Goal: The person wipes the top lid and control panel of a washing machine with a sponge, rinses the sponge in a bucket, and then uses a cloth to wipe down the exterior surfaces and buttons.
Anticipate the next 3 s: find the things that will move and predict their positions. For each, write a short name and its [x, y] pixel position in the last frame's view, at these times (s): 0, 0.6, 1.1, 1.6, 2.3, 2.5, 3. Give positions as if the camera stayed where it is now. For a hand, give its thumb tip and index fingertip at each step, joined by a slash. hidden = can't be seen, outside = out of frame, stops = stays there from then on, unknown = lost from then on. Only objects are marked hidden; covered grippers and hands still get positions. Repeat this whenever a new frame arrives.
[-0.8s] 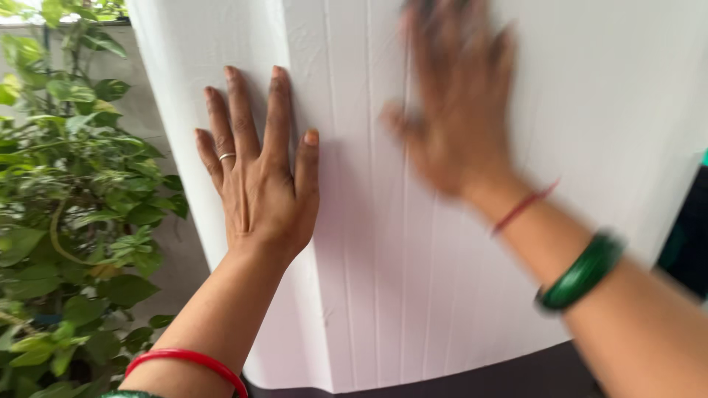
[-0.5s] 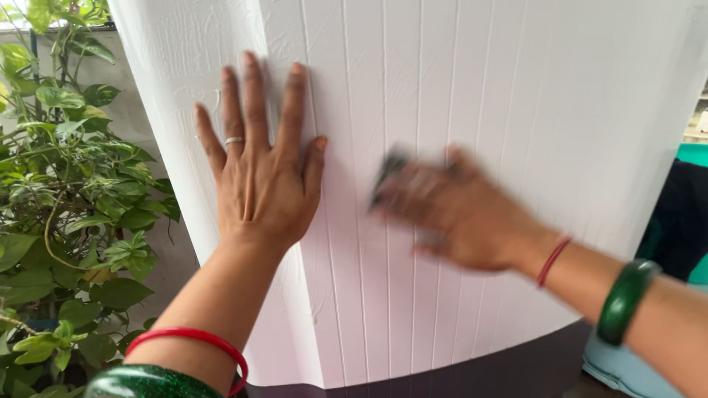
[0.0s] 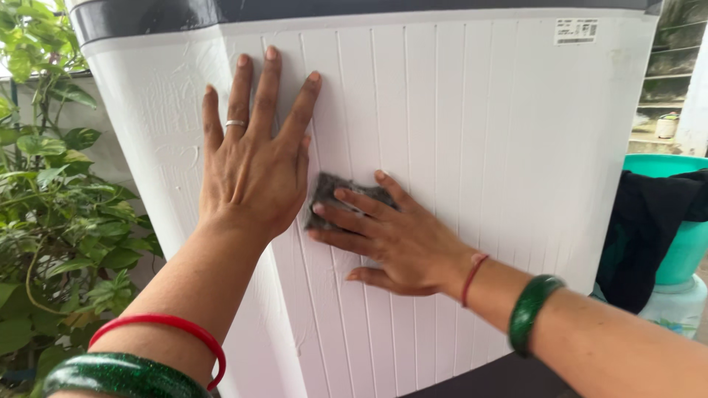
dark scrub sponge: [348, 206] [376, 129] [451, 103] [569, 60] [457, 16] [327, 96] [394, 51]
left hand: [304, 142]/[313, 79] [312, 143]/[312, 79] [306, 141]/[307, 74] [277, 147]/[281, 71] [299, 208]/[264, 61] [300, 209]/[273, 63] [320, 214]/[306, 56]
right hand: [352, 255]/[329, 189] [366, 205]/[357, 130] [404, 184]/[430, 123] [484, 68]/[550, 31] [378, 89]/[436, 18] [321, 185]/[300, 115] [363, 152]/[377, 69]

